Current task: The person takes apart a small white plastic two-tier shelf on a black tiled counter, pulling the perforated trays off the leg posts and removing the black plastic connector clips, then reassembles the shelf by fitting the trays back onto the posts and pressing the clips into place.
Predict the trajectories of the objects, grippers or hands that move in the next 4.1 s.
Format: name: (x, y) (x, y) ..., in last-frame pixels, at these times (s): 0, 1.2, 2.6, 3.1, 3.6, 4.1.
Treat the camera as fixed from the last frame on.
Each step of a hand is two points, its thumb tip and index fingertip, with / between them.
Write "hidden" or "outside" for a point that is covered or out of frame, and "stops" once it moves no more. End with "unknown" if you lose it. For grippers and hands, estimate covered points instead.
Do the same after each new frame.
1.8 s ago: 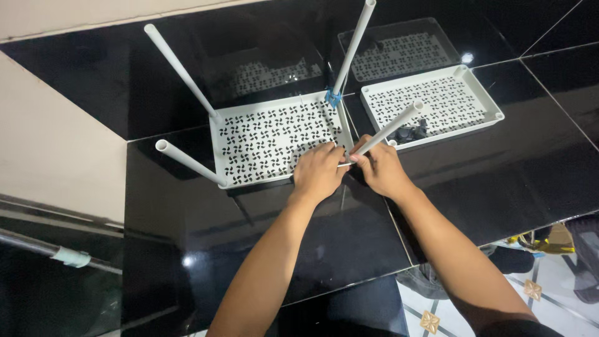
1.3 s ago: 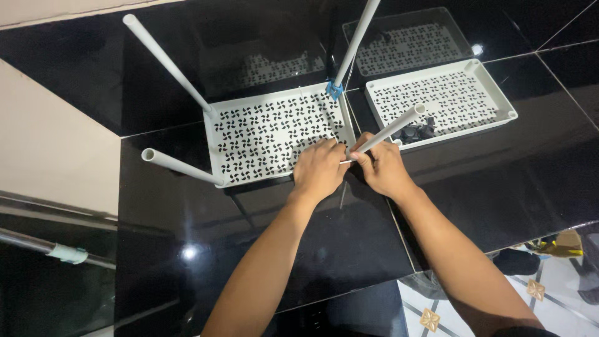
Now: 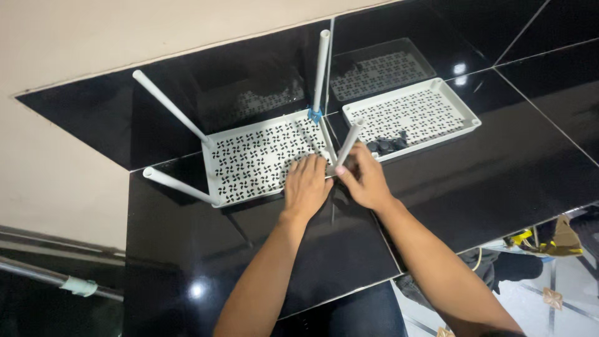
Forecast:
white perforated tray: (410, 119) (410, 117) (431, 83) (407, 73) (403, 76) (437, 77)
left hand: (332, 180)/(325, 167) (380, 158)/(377, 152) (391, 164)/(359, 127) (372, 132)/(353, 121) (369, 132)/(357, 122) (387, 150)/(379, 134)
right hand: (340, 167)/(345, 155) (419, 141)/(443, 140) (414, 133)/(433, 125) (398, 132)/(416, 123) (399, 133)/(415, 126) (422, 130)/(438, 124)

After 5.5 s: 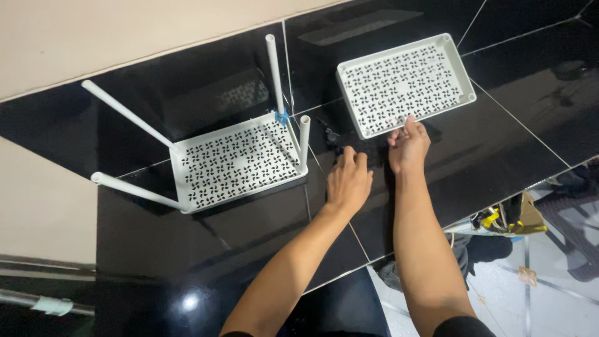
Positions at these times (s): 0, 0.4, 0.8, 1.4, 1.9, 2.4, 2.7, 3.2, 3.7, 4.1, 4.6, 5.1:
white perforated tray: (405, 86) (399, 66) (393, 36) (229, 17) (196, 28) (193, 63) (191, 71) (196, 73) (203, 79) (201, 77) (208, 76) (199, 76)
left hand: (371, 172)/(363, 160) (383, 141)/(362, 99) (345, 127)/(321, 81) (143, 126)/(118, 80) (83, 133)/(71, 85) (110, 144)/(99, 104) (111, 149)/(107, 113) (114, 145)/(117, 113) (120, 154)/(124, 113) (125, 150)/(126, 116) (117, 143)/(114, 107) (104, 141)/(80, 113)
right hand: (414, 112)/(408, 119) (415, 107)/(405, 110) (407, 99)/(398, 89) (268, 102)/(258, 94) (226, 108)/(227, 105) (221, 122)/(219, 116) (222, 124)/(220, 113) (221, 122)/(216, 115) (220, 124)/(215, 118) (216, 120)/(213, 115) (235, 146)/(234, 145) (319, 118)/(333, 98)

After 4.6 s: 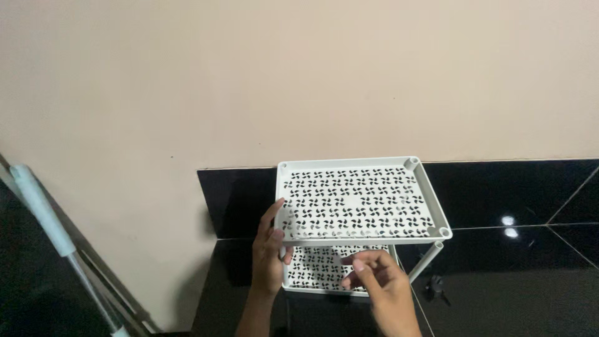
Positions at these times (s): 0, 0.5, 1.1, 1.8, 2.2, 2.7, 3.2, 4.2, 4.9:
white perforated tray: (358, 201) (355, 201) (351, 202) (344, 204) (345, 207) (349, 207) (348, 205) (325, 206) (340, 207)
left hand: (279, 229)/(282, 203) (276, 226)/(270, 203) (438, 268)/(452, 233) (444, 247)/(449, 222) (443, 255)/(447, 233) (440, 258)/(451, 234) (466, 275)/(464, 219) (553, 260)/(505, 175) outside/(544, 182)
right hand: (358, 259)/(353, 257) (441, 259)/(455, 245) (421, 253)/(429, 234) (417, 251)/(423, 228) (405, 253)/(428, 229) (428, 257)/(452, 231) (446, 235)/(419, 236) (421, 267)/(404, 257) (423, 273)/(409, 265)

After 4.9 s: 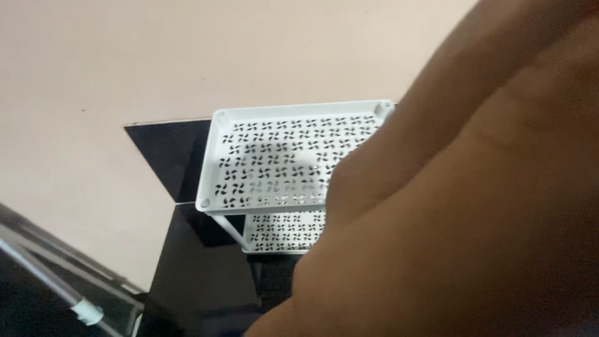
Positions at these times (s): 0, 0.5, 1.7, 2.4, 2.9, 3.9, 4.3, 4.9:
white perforated tray: (299, 157) (304, 152) (317, 128) (330, 141) (314, 138) (287, 184) (284, 188) (277, 185)
white shelf base tray with four posts: (287, 232) (287, 232) (308, 218) (308, 232) (298, 245) (280, 319) (283, 322) (285, 308)
left hand: (587, 222)/(528, 109) outside (252, 225)/(259, 229) (252, 227)/(240, 205) (241, 244)/(235, 238) (187, 182)/(226, 195) (199, 189)/(217, 229) (204, 195)/(238, 219)
right hand: (387, 225)/(374, 217) (393, 234)/(380, 228) (367, 208)/(377, 205) (372, 206)/(384, 204) (353, 218)/(358, 211) (277, 261)/(278, 253) (283, 256)/(286, 247) (295, 242)/(301, 229)

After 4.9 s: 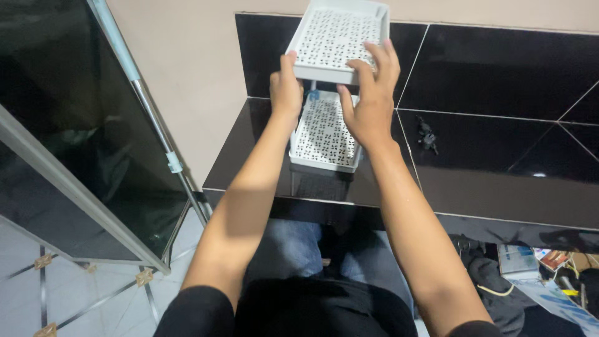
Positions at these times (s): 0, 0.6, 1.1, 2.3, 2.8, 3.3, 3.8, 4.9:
white perforated tray: (340, 41) (356, 41) (358, 44) (353, 35) (355, 36) (353, 36) (352, 34) (358, 29)
white shelf base tray with four posts: (327, 133) (318, 124) (332, 131) (326, 128) (326, 131) (325, 128) (325, 121) (323, 102)
left hand: (290, 49)/(305, 79) (370, 65)/(367, 88) (310, 25)/(274, 8) (284, 25)/(286, 10) (290, 28)/(289, 14) (288, 37)/(285, 17) (297, 57)/(288, 30) (289, 44)/(301, 44)
right hand: (343, 86)/(352, 62) (318, 146)/(343, 110) (346, 137)/(364, 105) (385, 120)/(386, 118) (383, 126)/(385, 122) (383, 128)/(384, 125) (382, 114)/(403, 95) (308, 58)/(304, 33)

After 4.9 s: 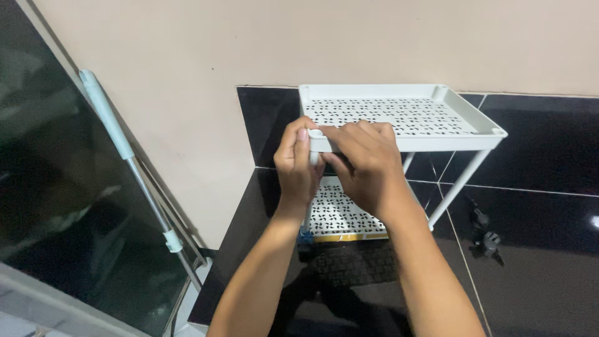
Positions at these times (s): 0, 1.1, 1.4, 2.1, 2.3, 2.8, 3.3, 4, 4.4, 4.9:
white perforated tray: (395, 117) (425, 116) (424, 115) (431, 119) (423, 125) (392, 128) (386, 124) (385, 128) (391, 122) (388, 123)
white shelf base tray with four posts: (346, 211) (366, 199) (364, 199) (378, 207) (373, 211) (364, 223) (366, 218) (357, 211) (368, 219) (368, 229)
left hand: (301, 130)/(317, 128) (338, 117)/(323, 119) (337, 115)/(324, 120) (330, 110)/(348, 100) (336, 106)/(350, 106) (294, 102)/(299, 91) (337, 162)/(340, 141) (311, 153)/(323, 135) (309, 133)/(310, 114) (296, 131)/(296, 110)
right hand: (326, 157)/(320, 130) (350, 151)/(360, 122) (349, 151)/(357, 121) (410, 159)/(406, 156) (417, 165)/(410, 160) (534, 111)/(518, 111) (440, 155)/(444, 135) (459, 132)/(459, 119) (476, 111)/(482, 94) (461, 124)/(486, 90)

